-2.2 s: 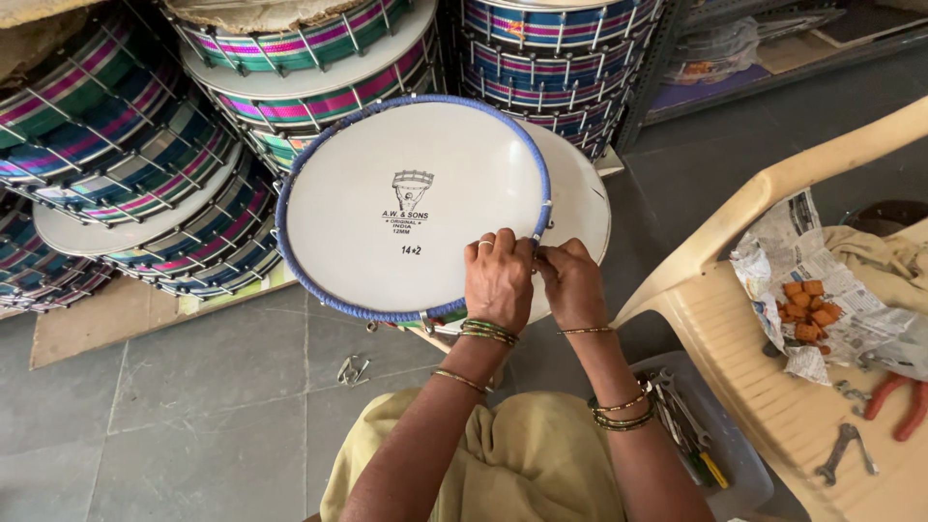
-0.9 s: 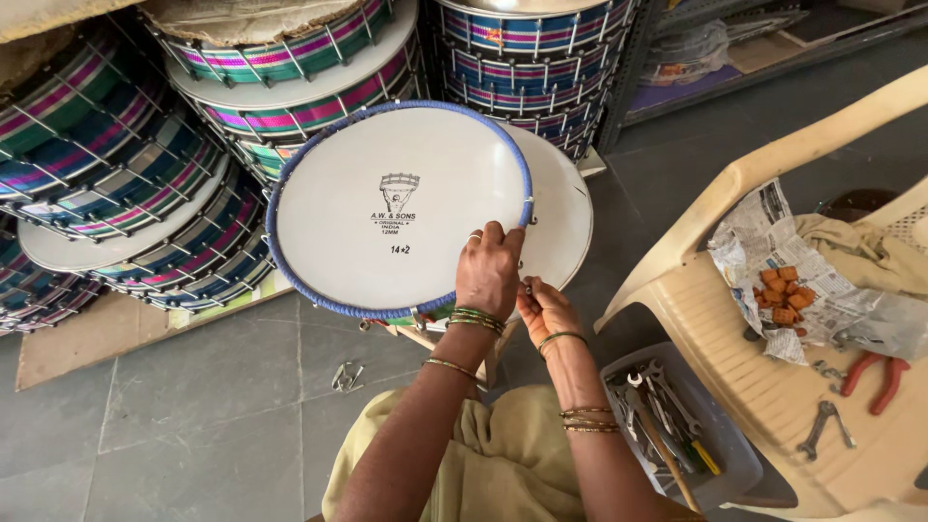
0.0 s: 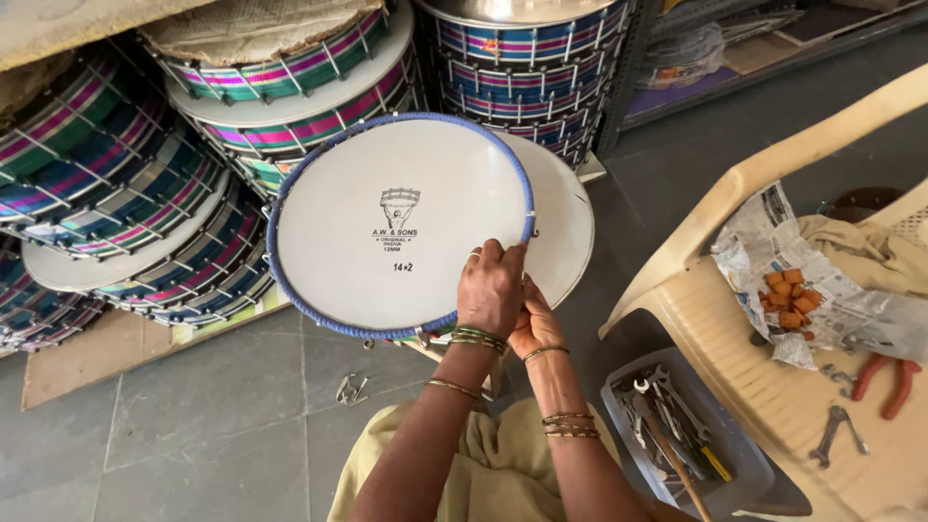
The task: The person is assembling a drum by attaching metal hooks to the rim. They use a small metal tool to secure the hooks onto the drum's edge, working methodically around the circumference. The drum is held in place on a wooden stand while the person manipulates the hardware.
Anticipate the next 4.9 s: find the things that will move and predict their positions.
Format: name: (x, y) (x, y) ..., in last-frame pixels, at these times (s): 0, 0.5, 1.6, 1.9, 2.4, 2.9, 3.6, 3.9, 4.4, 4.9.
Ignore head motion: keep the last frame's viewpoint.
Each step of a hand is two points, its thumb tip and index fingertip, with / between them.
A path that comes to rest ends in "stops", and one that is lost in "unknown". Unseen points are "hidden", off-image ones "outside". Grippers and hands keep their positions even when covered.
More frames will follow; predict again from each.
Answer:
right hand: (527, 284)/(521, 277) (534, 274)/(512, 272) (526, 285)/(522, 284) (524, 284)/(521, 284) (531, 275)/(523, 293) (529, 278)/(526, 300) (527, 280)/(528, 309) (527, 271)/(519, 280) (529, 278)/(524, 299) (527, 273)/(523, 301)

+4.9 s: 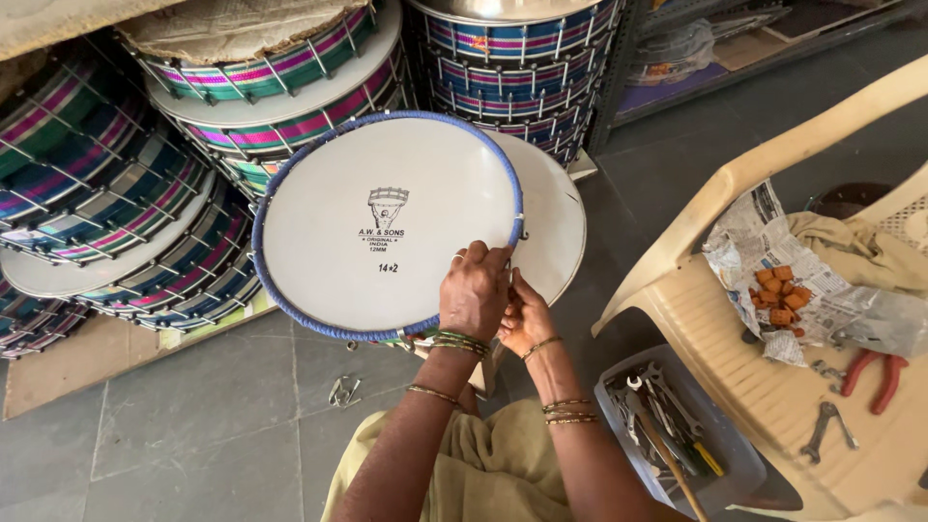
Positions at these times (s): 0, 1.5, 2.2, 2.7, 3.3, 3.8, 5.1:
small metal nut: hidden hidden hidden hidden hidden (528, 296) (527, 343)
left hand: (504, 272)/(507, 251) (501, 270)/(505, 250) (500, 272)/(503, 249) (500, 271)/(505, 248) (501, 270)/(506, 249) (491, 281)/(496, 261) (476, 266)/(472, 267)
right hand: (520, 272)/(516, 300) (516, 270)/(514, 298) (517, 271)/(511, 295) (516, 279)/(511, 297) (517, 273)/(514, 299) (533, 286)/(522, 301) (537, 341)/(520, 338)

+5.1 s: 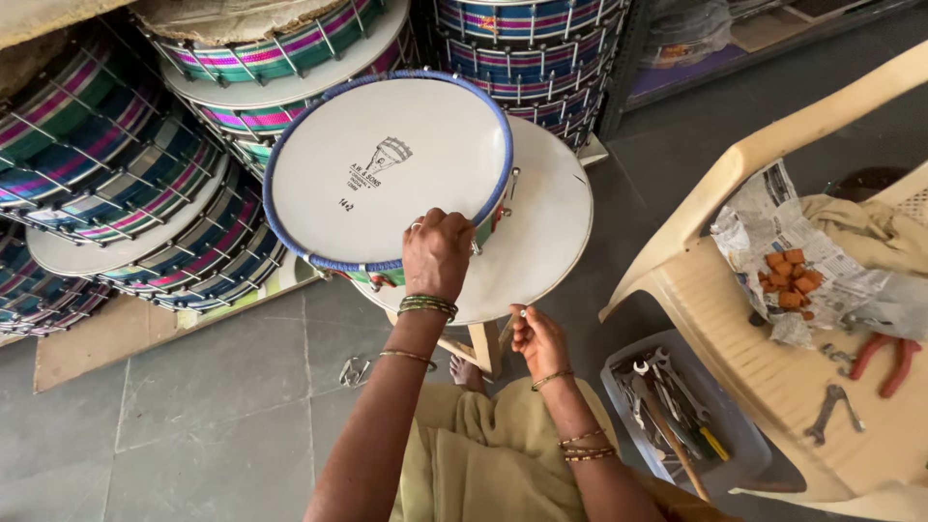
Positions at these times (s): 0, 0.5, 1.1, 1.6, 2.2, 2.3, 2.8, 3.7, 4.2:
small metal nut: (522, 312) (483, 256) stops
right hand: (532, 310)/(516, 308) (491, 258)/(486, 252) (489, 258)/(485, 253) (488, 256)/(484, 255) (491, 256)/(485, 255) (493, 256)/(486, 255) (495, 253)/(487, 262) stops

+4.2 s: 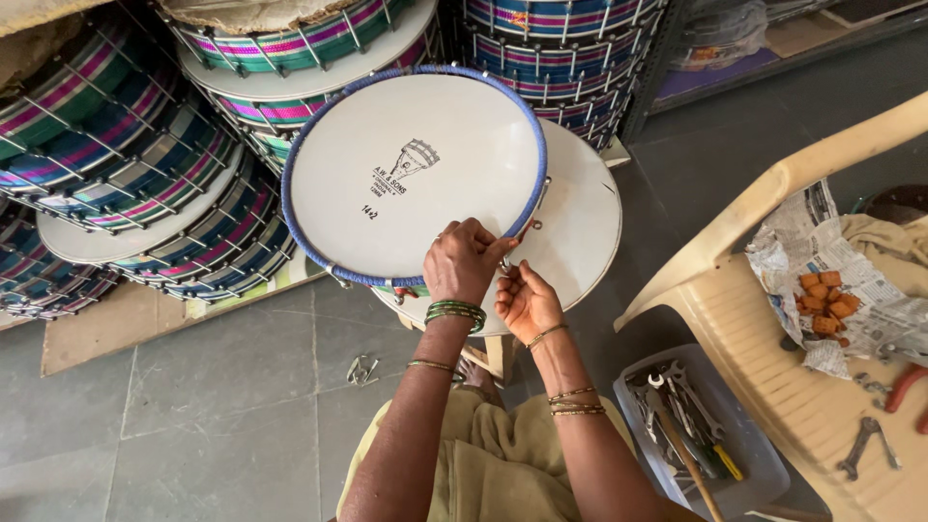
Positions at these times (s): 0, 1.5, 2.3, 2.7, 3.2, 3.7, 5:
left hand: (516, 242)/(485, 249) (522, 246)/(491, 249) (521, 245)/(489, 248) (522, 245)/(490, 249) (521, 246)/(489, 249) (524, 247)/(494, 250) (558, 260)/(553, 246)
right hand: (526, 262)/(511, 274) (525, 257)/(513, 279) (521, 256)/(519, 275) (525, 259)/(512, 279) (527, 261)/(512, 277) (537, 260)/(513, 287) (526, 327)/(519, 329)

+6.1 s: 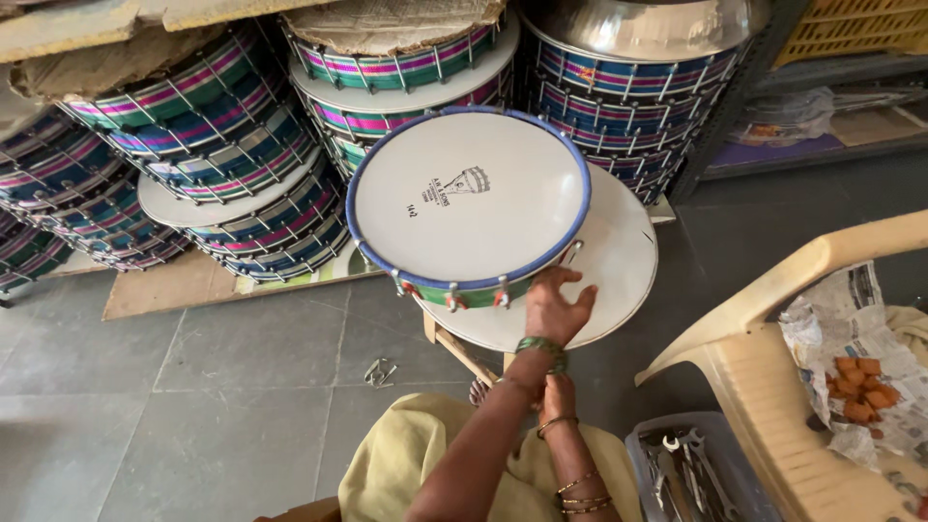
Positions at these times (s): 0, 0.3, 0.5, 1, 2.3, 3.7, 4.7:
drum with white head and blue rim: (468, 204) (460, 214) (462, 221) (432, 224) (435, 222) (434, 222) (450, 218)
left hand: (590, 287)/(577, 277) (513, 326)/(511, 321) (482, 338)/(479, 335) (454, 335)/(446, 330) (482, 315)/(486, 296) (497, 304)/(492, 302) (495, 302)/(490, 296)
right hand: (547, 357)/(539, 363) (546, 354)/(534, 366) (546, 359)/(535, 369) (527, 347)/(527, 341) (504, 324)/(514, 310) (516, 325)/(514, 326) (882, 432)/(880, 431)

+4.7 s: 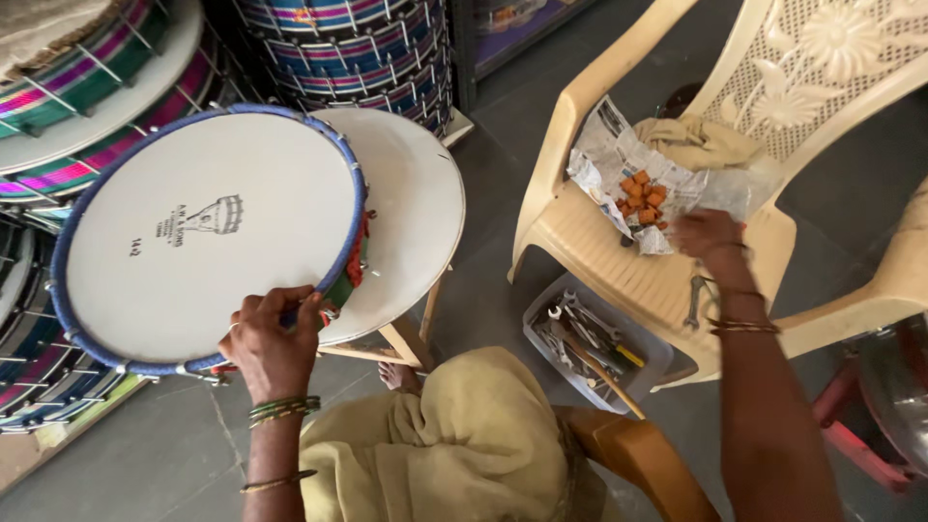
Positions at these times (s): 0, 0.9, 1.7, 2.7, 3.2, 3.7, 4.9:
left hand: (315, 297)/(306, 294) (312, 299)/(302, 298) (325, 291)/(314, 293) (332, 280)/(320, 282) (332, 280)/(320, 283) (332, 282)/(320, 287) (325, 284)/(314, 290)
right hand: (668, 223)/(667, 223) (699, 274)/(711, 253) (429, 232)/(427, 228) (375, 299)/(370, 301) (373, 292)/(345, 295) (379, 291)/(374, 305) (375, 288)/(369, 306)

